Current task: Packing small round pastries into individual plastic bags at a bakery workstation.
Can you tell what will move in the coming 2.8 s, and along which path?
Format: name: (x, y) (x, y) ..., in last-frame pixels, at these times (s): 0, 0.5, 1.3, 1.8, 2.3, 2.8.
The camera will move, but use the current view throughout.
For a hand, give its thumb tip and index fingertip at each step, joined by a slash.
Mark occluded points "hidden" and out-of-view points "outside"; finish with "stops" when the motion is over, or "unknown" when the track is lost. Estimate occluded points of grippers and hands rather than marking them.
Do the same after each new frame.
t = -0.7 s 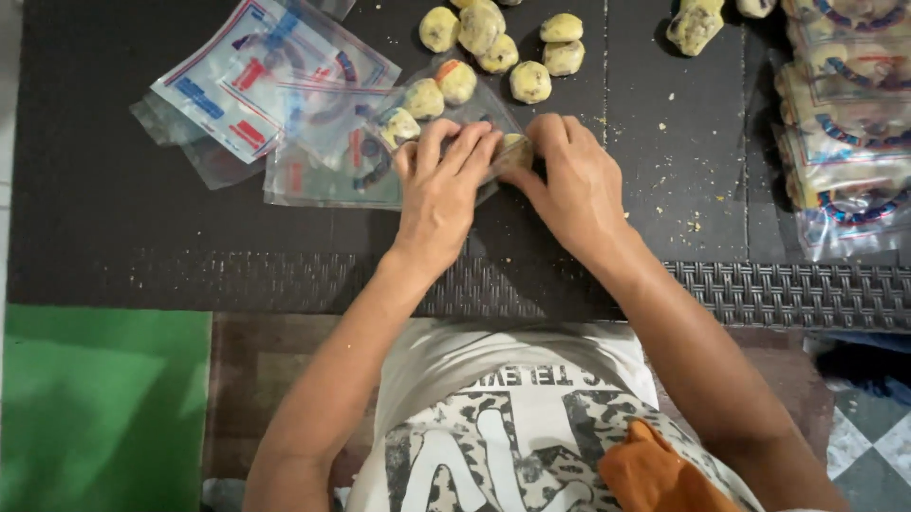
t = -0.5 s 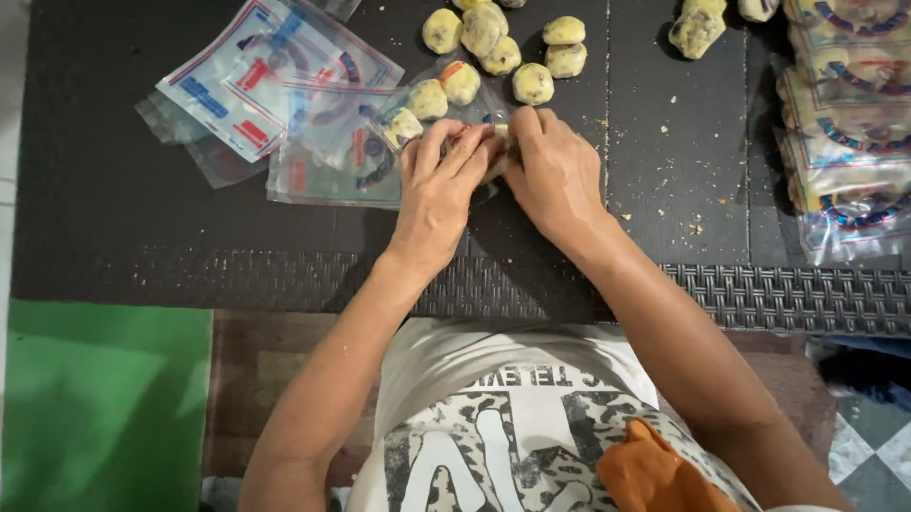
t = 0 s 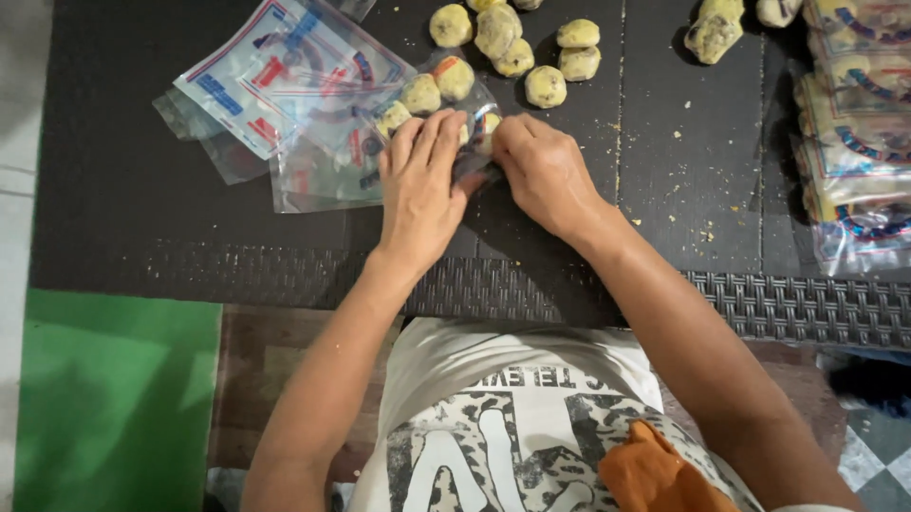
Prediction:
clear plastic bag filled with pastries: (443, 122) (453, 129) (439, 124) (432, 126) (439, 118) (511, 96)
left hand: (477, 175)/(465, 115) (475, 147)/(485, 115) (406, 176)/(409, 170) (420, 169)/(429, 149) (440, 159)/(451, 158) (328, 164)/(290, 115)
right hand: (495, 156)/(502, 155) (511, 189)/(509, 181) (447, 176)/(434, 139) (480, 165)/(472, 123) (504, 164)/(493, 152) (517, 109)/(494, 108)

